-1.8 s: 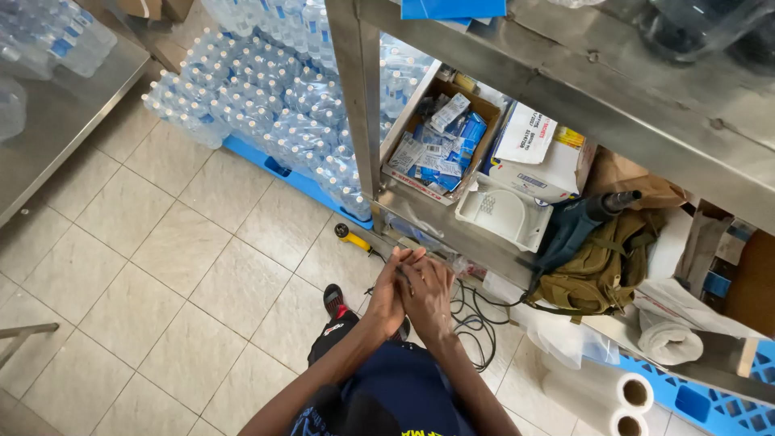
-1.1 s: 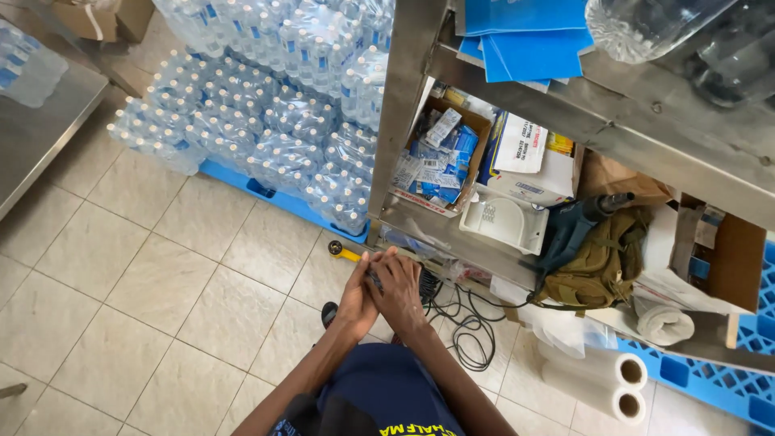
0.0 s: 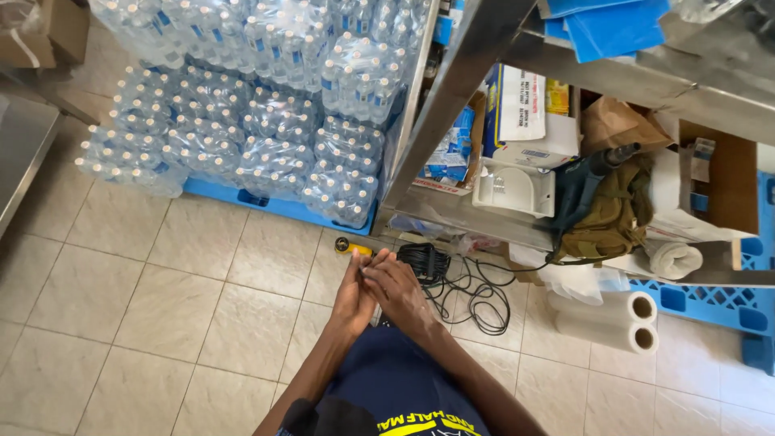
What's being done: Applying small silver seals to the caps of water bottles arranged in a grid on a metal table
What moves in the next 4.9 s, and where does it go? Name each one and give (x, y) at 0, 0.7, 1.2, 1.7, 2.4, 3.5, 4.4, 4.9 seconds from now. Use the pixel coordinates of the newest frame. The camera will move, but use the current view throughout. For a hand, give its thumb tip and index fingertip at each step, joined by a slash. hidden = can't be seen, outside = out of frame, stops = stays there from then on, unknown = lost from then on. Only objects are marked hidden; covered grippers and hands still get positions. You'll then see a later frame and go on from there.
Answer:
stack of silver patterned seals: (382, 264) (375, 260) (417, 265) (409, 288) (413, 336) (326, 313) (329, 310) (382, 290)
bundle of silver patterned seals: hidden hidden hidden hidden hidden (350, 266) (354, 299) (397, 276)
tan rubber band: hidden hidden hidden hidden hidden (353, 266) (353, 287) (446, 303)
left hand: (358, 251)/(371, 257) (367, 239)/(375, 247) (400, 246)/(410, 253) (386, 276)/(400, 279) (399, 317)/(393, 312) (305, 286)/(327, 266) (342, 291)/(345, 287) (392, 272)/(398, 279)
right hand: (363, 279)/(364, 269) (374, 268)/(375, 253) (430, 265)/(428, 257) (425, 298)/(419, 299) (421, 93)/(435, 78) (362, 274)/(356, 254) (359, 291)/(356, 284) (436, 298)/(434, 295)

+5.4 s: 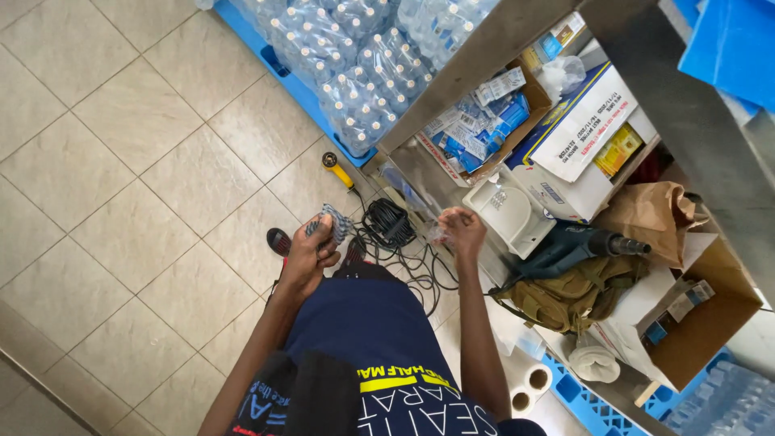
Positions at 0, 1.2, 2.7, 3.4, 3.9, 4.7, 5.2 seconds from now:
stack of silver patterned seals: (312, 226) (178, 197) outside outside outside outside outside
bundle of silver patterned seals: (338, 224) (203, 188) outside outside outside outside outside
left hand: (331, 217)/(329, 231) (196, 185)/(202, 185) outside outside outside outside outside
right hand: (452, 212)/(453, 210) (211, 188)/(214, 171) outside outside outside outside outside

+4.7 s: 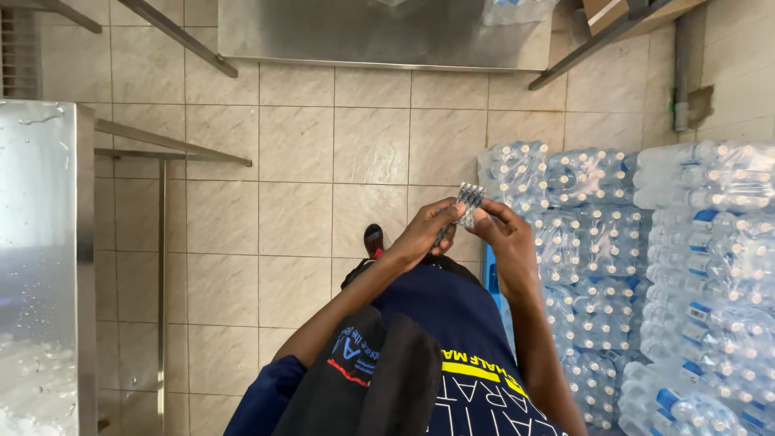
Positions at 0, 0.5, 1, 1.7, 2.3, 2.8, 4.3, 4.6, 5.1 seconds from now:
stack of silver patterned seals: (441, 234) (472, 226) (503, 245) (502, 171) (511, 16) outside outside outside outside
bundle of silver patterned seals: (469, 203) (524, 210) hidden hidden hidden hidden hidden hidden hidden
left hand: (463, 208)/(468, 215) (488, 191)/(521, 217) (505, 192)/(547, 229) (517, 148)/(528, 158) outside/(530, 12) outside outside outside outside
right hand: (479, 214)/(483, 202) (533, 214)/(534, 208) (518, 243)/(515, 242) (526, 156)/(528, 125) (531, 4)/outside outside outside outside outside

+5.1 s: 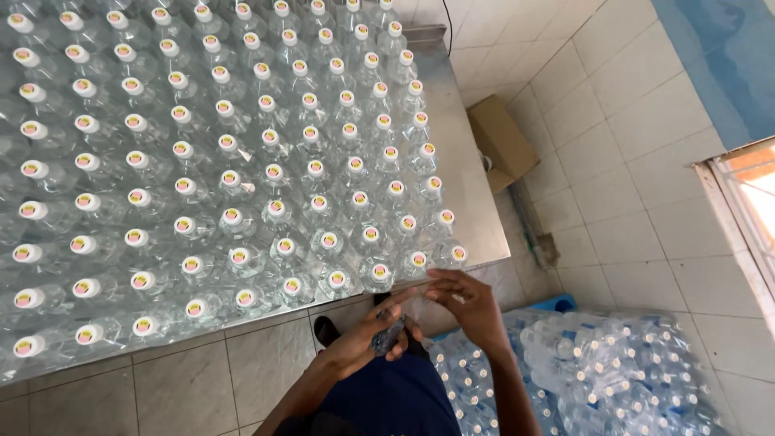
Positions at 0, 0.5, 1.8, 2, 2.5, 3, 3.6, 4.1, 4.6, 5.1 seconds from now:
stack of silver patterned seals: (387, 337) (408, 303) (444, 285) (437, 293) (429, 289) (421, 262) (425, 242) (442, 243) (428, 254) (423, 255)
left hand: (397, 308)/(417, 290) (410, 276)/(417, 249) (446, 255)/(447, 237) (437, 256)/(444, 241) (434, 262)/(443, 245) (418, 240)/(425, 221) (419, 221)/(433, 207) (440, 229)/(453, 220) (425, 232)/(434, 218) (421, 233)/(431, 219)
right hand: (428, 294)/(427, 274) (461, 205)/(449, 201) (455, 279)/(434, 246) (444, 275)/(426, 250) (448, 227)/(446, 209) (448, 176)/(439, 173) (443, 186)/(440, 167) (448, 222)/(430, 201) (437, 130)/(437, 120) (439, 125)/(437, 118)

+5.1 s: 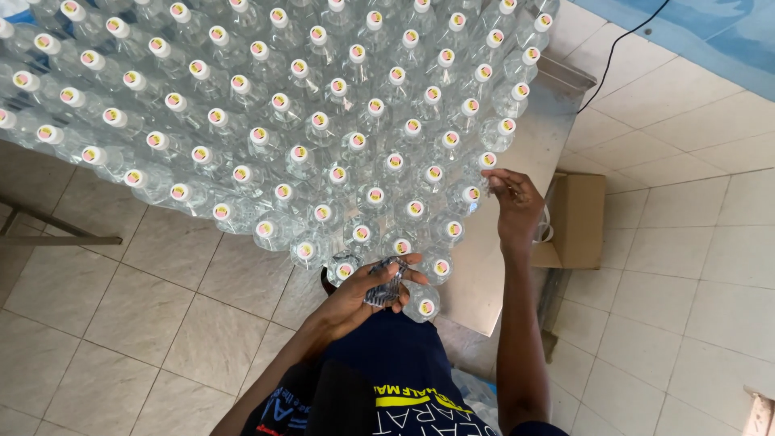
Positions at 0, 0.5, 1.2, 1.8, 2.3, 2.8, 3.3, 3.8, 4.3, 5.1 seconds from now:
stack of silver patterned seals: (384, 285) (373, 285) (365, 290) (392, 331) (538, 384) (545, 337) (539, 321) (546, 243) (544, 262) (566, 239)
left hand: (395, 265)/(418, 257) (382, 265)/(406, 254) (374, 273)/(401, 263) (404, 316)/(428, 298) (539, 367)/(536, 339) (549, 320)/(546, 298) (530, 302)/(546, 289) (533, 230)/(528, 211) (529, 253)/(519, 230) (552, 220)/(563, 208)
right hand: (492, 177)/(495, 169) (484, 171)/(500, 161) (467, 199)/(476, 186) (470, 204)/(476, 200) (459, 203)/(462, 180) (554, 271)/(540, 259) (540, 302)/(523, 283) (514, 143)/(507, 137) (519, 158)/(508, 152) (562, 224)/(541, 211)

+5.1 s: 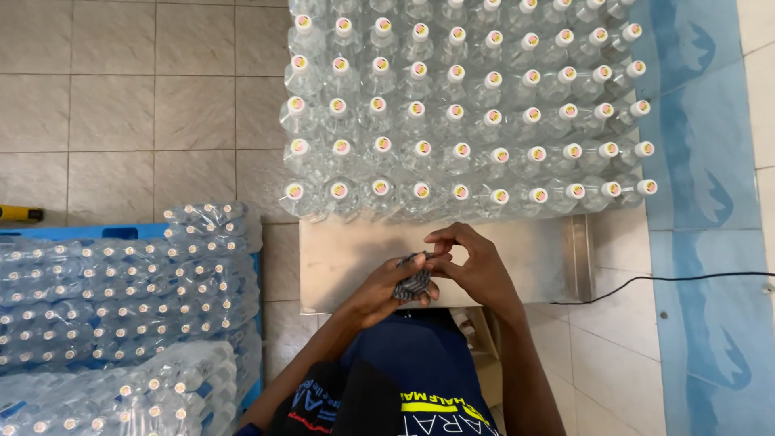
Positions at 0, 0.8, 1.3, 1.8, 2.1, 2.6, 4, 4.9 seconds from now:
stack of silver patterned seals: (413, 279) (425, 259) (437, 257) (439, 266) (456, 277) (444, 277) (448, 272) (478, 274)
left hand: (424, 254)/(442, 266) (430, 236)/(441, 236) (443, 235)/(454, 235) (446, 243)/(461, 242) (468, 254)/(484, 265) (455, 249)/(473, 253) (457, 248)/(468, 250) (486, 252)/(498, 264)
right hand: (425, 264)/(427, 238) (514, 195)/(508, 189) (504, 211)/(512, 209) (504, 215)/(518, 186) (464, 267)/(463, 239) (486, 246)/(487, 223) (552, 198)/(557, 197) (490, 260)/(489, 235)

